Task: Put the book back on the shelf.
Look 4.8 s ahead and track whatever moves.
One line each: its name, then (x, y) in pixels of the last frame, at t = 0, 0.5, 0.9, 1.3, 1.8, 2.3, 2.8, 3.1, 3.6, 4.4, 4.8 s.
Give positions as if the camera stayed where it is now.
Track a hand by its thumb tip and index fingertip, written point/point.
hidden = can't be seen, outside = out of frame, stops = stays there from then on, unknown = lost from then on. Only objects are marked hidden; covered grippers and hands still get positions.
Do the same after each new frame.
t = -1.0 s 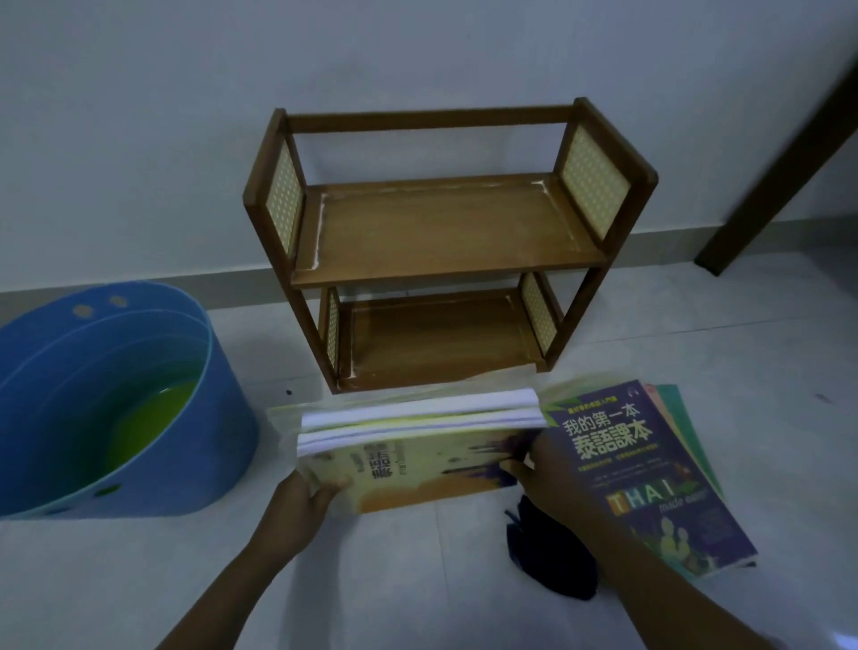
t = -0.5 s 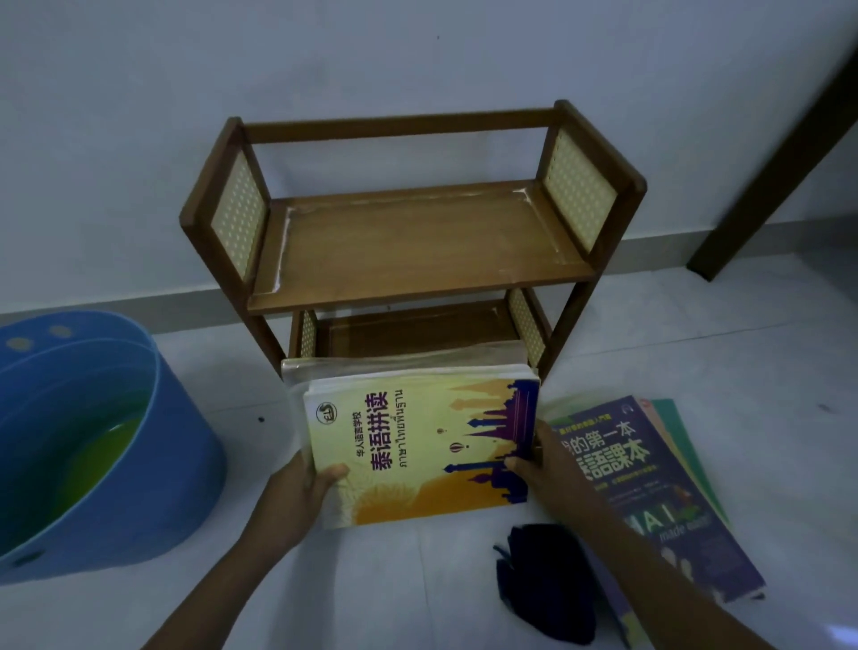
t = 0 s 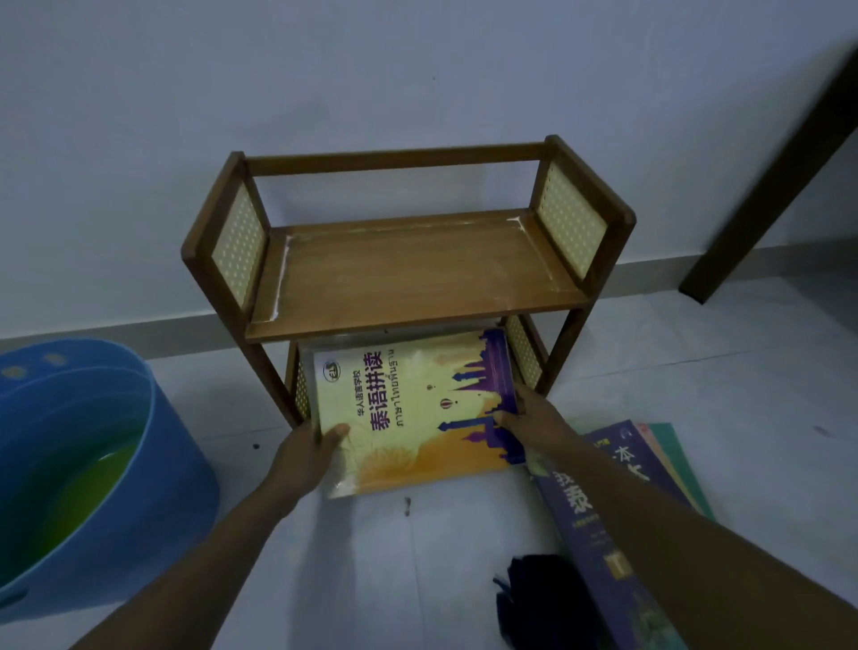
stack of books with yellow cover: (418, 409) (418, 409) (418, 411) (423, 377) stops
stack of books with purple cover: (623, 516) (623, 516) (623, 516) (623, 516) (623, 516) (661, 534) (714, 520) (678, 450) (439, 501) (439, 503) (395, 485)
left hand: (347, 423)/(348, 424) (356, 429)/(358, 430) (359, 487)/(339, 432) (357, 433)/(345, 419) (437, 467)/(430, 453) (596, 513)/(602, 506) (630, 501)/(635, 486) (557, 443)/(538, 402) (368, 510)/(367, 479) (420, 480)/(417, 385) (353, 476)/(330, 448)
right hand: (494, 411)/(494, 387) (484, 407)/(495, 401) (495, 465)/(493, 416) (507, 406)/(499, 383) (606, 445)/(605, 415) (663, 487)/(697, 496) (698, 479)/(697, 463) (684, 436)/(691, 379) (488, 502)/(493, 462) (479, 507)/(480, 476) (473, 545)/(499, 487)

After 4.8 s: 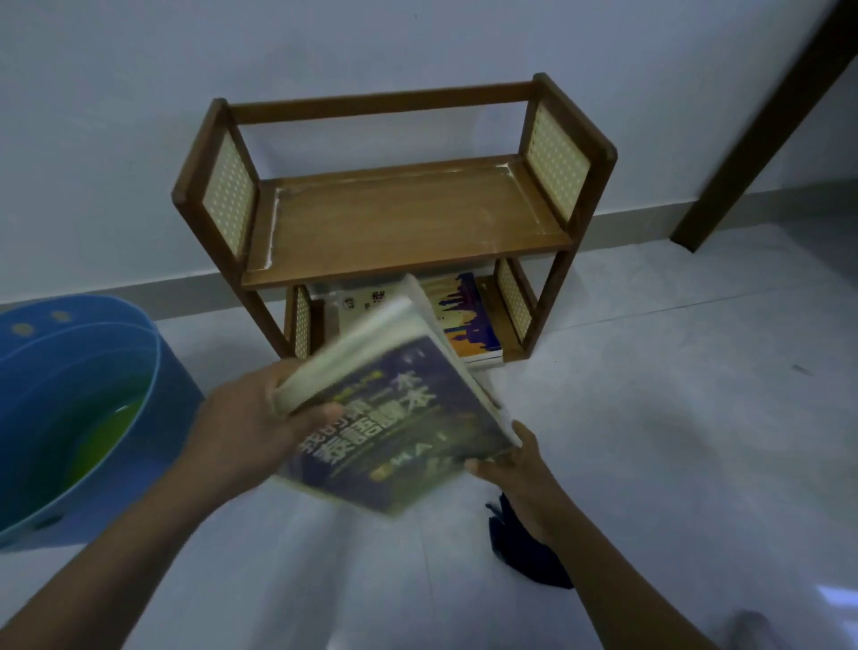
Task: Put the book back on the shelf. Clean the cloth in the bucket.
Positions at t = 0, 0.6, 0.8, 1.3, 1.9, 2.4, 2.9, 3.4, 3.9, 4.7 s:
stack of books with purple cover: (391, 413) (398, 447) (395, 446) (396, 271) (402, 209) (403, 201) (409, 206) (403, 198) stops
dark navy cloth: (523, 547) (523, 547) (523, 547) (523, 547) (523, 547) (523, 547) (523, 547) (531, 530) (481, 495) (119, 460)
left hand: (352, 400)/(330, 379) (325, 497)/(328, 467) (338, 485)/(331, 466) (305, 320)/(282, 310) (333, 220)/(295, 215) (306, 278)/(287, 228) (318, 275)/(299, 236) (481, 516)/(484, 513) (481, 462)/(487, 461) (65, 490)/outside
right hand: (466, 470)/(491, 422) (484, 454)/(486, 429) (477, 454)/(482, 431) (532, 312)/(528, 275) (506, 205)/(507, 206) (512, 239)/(519, 197) (532, 260)/(534, 221) (541, 525)/(566, 527) (492, 429)/(486, 445) (96, 432)/(52, 393)

